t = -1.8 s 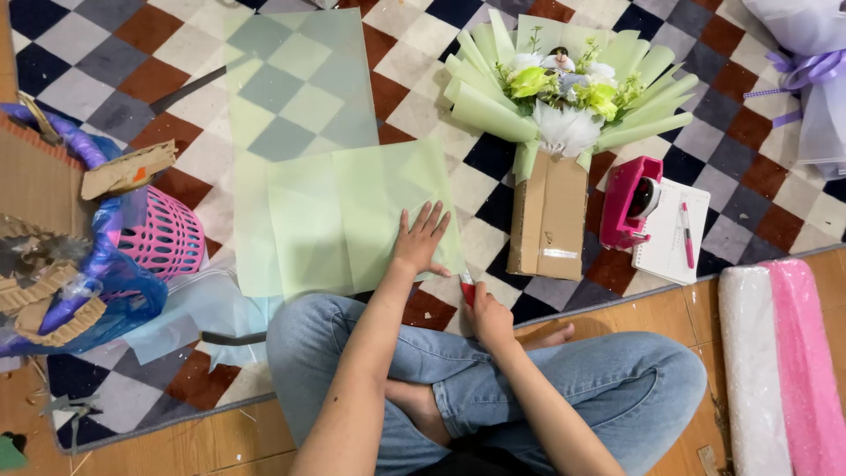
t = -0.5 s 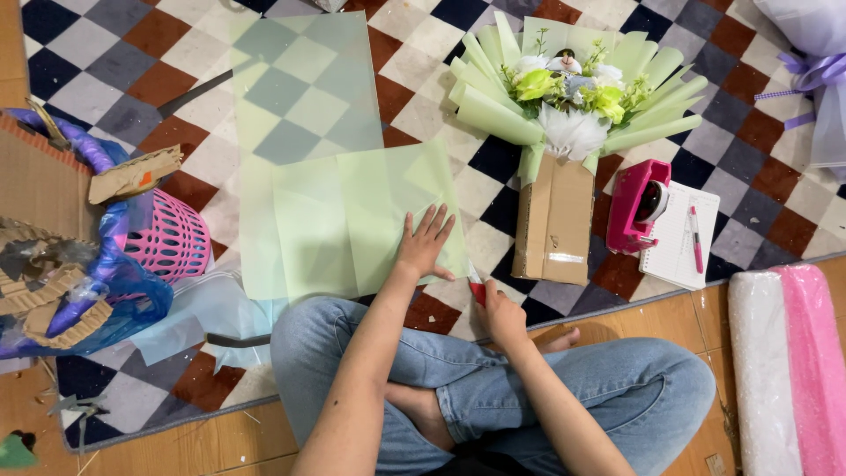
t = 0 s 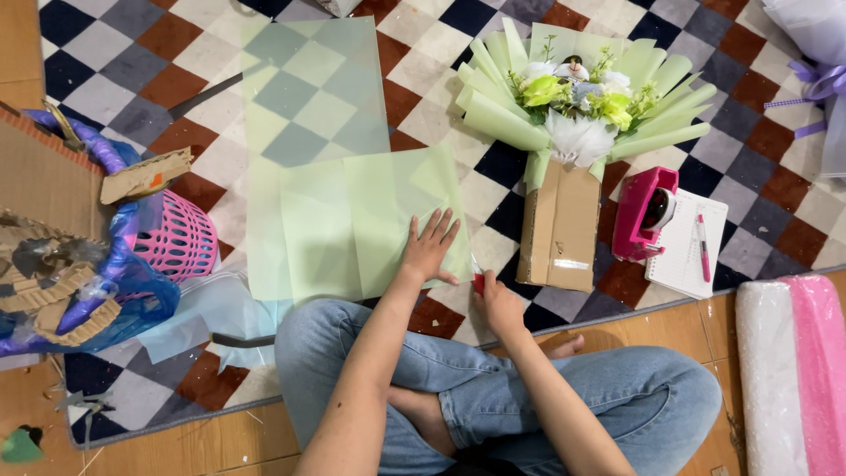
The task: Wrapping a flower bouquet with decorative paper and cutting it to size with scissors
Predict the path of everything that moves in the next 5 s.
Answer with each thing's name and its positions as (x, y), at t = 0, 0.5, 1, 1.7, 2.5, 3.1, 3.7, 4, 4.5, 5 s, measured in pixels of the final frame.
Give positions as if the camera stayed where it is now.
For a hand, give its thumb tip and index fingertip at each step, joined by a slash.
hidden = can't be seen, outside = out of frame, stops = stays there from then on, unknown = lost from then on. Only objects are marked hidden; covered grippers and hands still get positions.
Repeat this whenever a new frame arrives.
red utility knife: (478, 282) (479, 276) (476, 259) (474, 249) (475, 245) (471, 229) (470, 213) (468, 204) (468, 194) (465, 184)
left hand: (456, 284)/(459, 222) (456, 284)/(459, 222) (457, 284)/(456, 219) (465, 242)/(458, 202) (452, 233)/(453, 184) stops
right hand: (475, 296)/(487, 283) (475, 290)/(486, 279) (476, 270)/(484, 262) (476, 261)/(483, 252) (477, 259)/(484, 250) (472, 243)/(481, 228) (469, 227)/(480, 213) (467, 217)/(478, 205) (469, 207)/(478, 192) (468, 199)/(476, 182)

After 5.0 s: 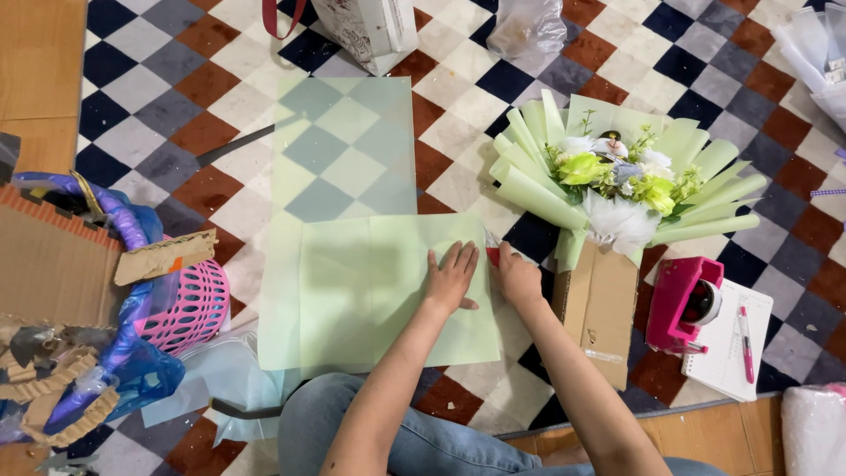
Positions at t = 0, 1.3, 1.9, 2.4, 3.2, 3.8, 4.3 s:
red utility knife: (493, 255) (523, 250) stops
folded light green wrapping paper: (420, 290) (439, 277) (480, 303) (536, 365) (534, 403) (570, 410) (566, 381)
translucent light green wrapping sheet: (362, 292) (359, 270) (343, 274) (344, 263) stops
left hand: (474, 310)/(478, 252) (390, 300)/(364, 284) (376, 323)/(347, 285) (466, 340)/(462, 325) (520, 424)/(520, 399) (556, 429)/(545, 400) (539, 377)/(534, 371)
right hand: (494, 270)/(504, 253) (472, 340)/(499, 322) (549, 345)/(547, 336) (642, 381)/(634, 373) (512, 449)/(510, 438) (568, 436)/(572, 422) (558, 417)/(571, 397)

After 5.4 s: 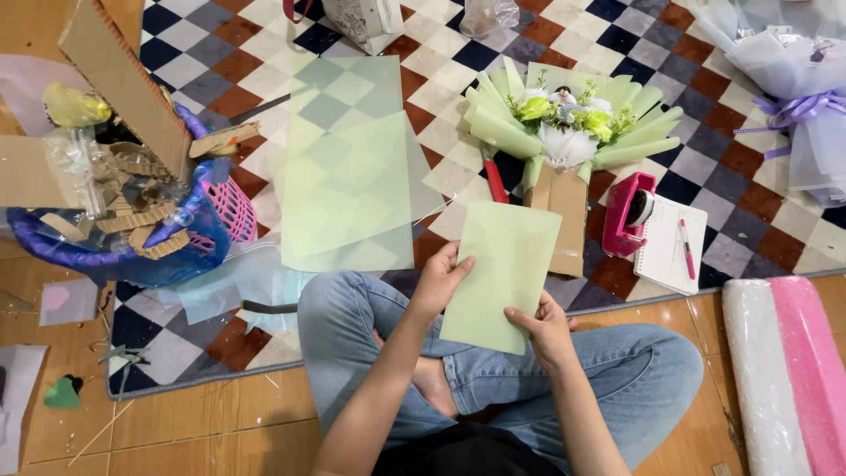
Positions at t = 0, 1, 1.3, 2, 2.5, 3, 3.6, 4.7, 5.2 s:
folded light green wrapping paper: (500, 276) (506, 279) (501, 279) (468, 239) (440, 233) stops
left hand: (477, 256)/(480, 241) (469, 263)/(469, 256) (468, 273)/(466, 263) (434, 237)/(432, 233) (418, 233)/(412, 232) (416, 234)/(408, 235) (413, 243)/(410, 240) (417, 233)/(409, 218) (460, 233)/(467, 215)
right hand: (502, 308)/(515, 290) (506, 308)/(521, 291) (502, 306)/(517, 291) (487, 260)/(492, 260) (454, 250)/(461, 223) (447, 260)/(461, 231) stops

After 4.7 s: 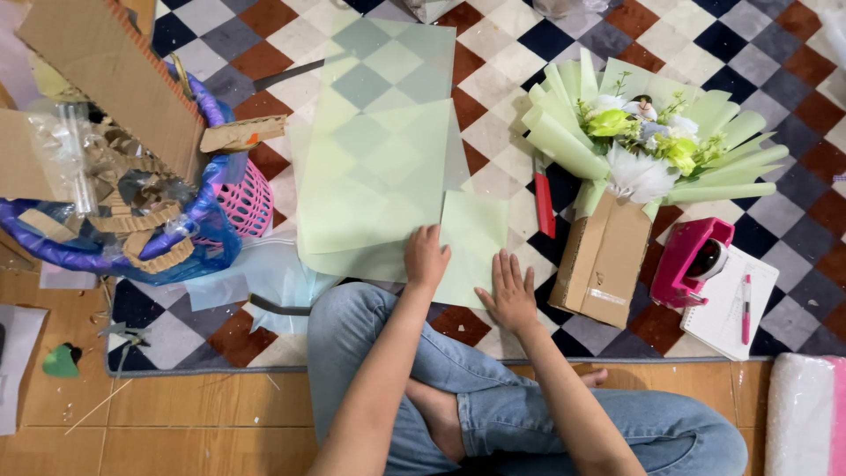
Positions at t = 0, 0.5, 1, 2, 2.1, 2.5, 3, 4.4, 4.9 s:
folded light green wrapping paper: (472, 250) (471, 250) (471, 249) (471, 242) (472, 244) (471, 249) (470, 249) (539, 281) (465, 251)
left hand: (447, 247)/(441, 230) (494, 251)/(505, 232) (491, 256)/(509, 215) (476, 270)/(507, 215) (476, 270)/(506, 215) (480, 268)/(508, 214) (481, 270)/(509, 213) (481, 295)/(479, 283) (438, 258)/(430, 253)
right hand: (473, 288)/(494, 256) (474, 288)/(494, 255) (475, 285)/(494, 253) (494, 275)/(505, 274) (493, 285)/(503, 285) (496, 319)/(506, 319) (495, 253)/(501, 256) (583, 307)/(589, 306) (533, 254)/(549, 242)

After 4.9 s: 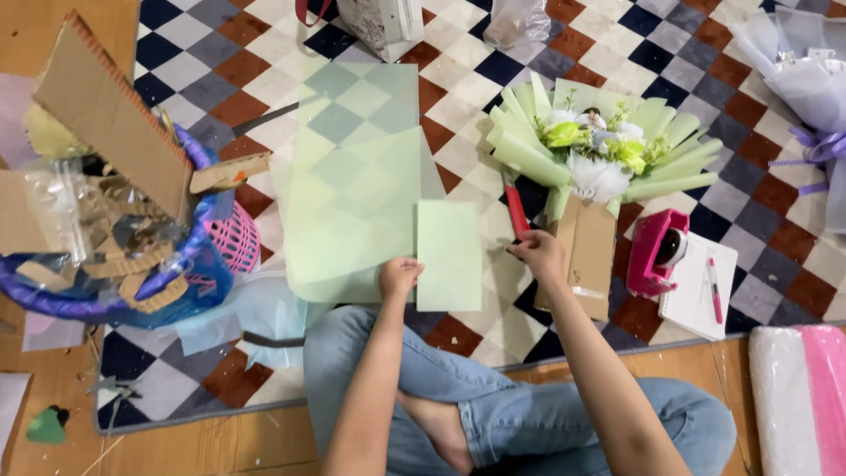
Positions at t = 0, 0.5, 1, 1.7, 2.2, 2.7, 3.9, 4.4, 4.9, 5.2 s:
red utility knife: (516, 208) (512, 206) (509, 289) (511, 302) (512, 306) (506, 326) (487, 322) (488, 330) (489, 353) (489, 351)
folded light green wrapping paper: (448, 255) (454, 250) (449, 257) (452, 264) (446, 255) (429, 244) (442, 251) (443, 251) stops
left hand: (423, 264)/(416, 261) (428, 260)/(422, 257) (422, 267)/(416, 263) (426, 288)/(419, 283) (430, 287)/(420, 281) (424, 275)/(412, 274) (423, 287)/(417, 281) stops
right hand: (510, 249)/(523, 237) (507, 221)/(522, 197) (494, 309)/(506, 282) (464, 326)/(470, 298) (501, 323)/(523, 300) (513, 353)/(516, 324) (484, 349)/(495, 299) (480, 332)/(486, 292) stops

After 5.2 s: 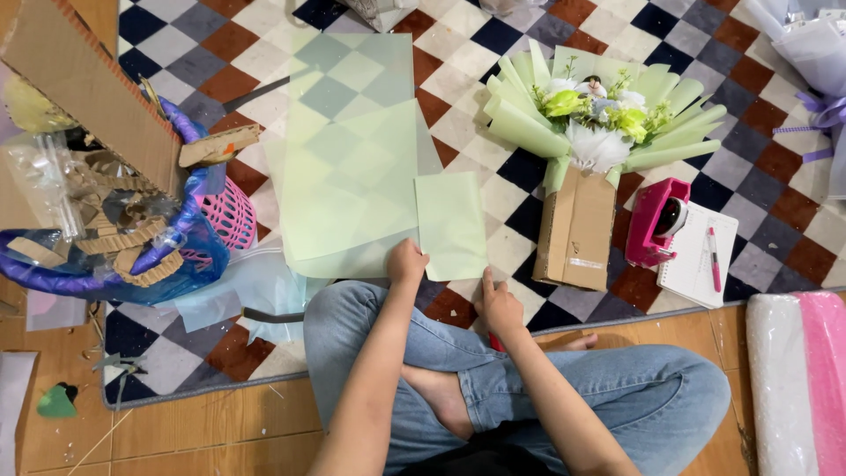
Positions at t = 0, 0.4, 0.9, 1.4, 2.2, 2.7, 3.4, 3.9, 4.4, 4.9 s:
red utility knife: (492, 321) (493, 322) (490, 317) (489, 290) (490, 290) (495, 292) (496, 288) (497, 283) (494, 272) (493, 275)
left hand: (426, 256)/(417, 253) (441, 248)/(452, 235) (476, 268)/(468, 227) (477, 265)/(471, 224) (479, 266)/(473, 223) (477, 266)/(472, 223) (477, 266)/(471, 222) (477, 267)/(471, 223) (477, 268)/(475, 222) (471, 243)/(480, 216)
right hand: (477, 304)/(488, 269) (478, 301)/(489, 266) (478, 300)/(488, 264) (483, 308)/(501, 282) (486, 307)/(503, 285) (496, 313)/(507, 290) (498, 309)/(508, 285) (500, 303)/(508, 278) (494, 289)/(504, 265) (492, 291)/(501, 267)

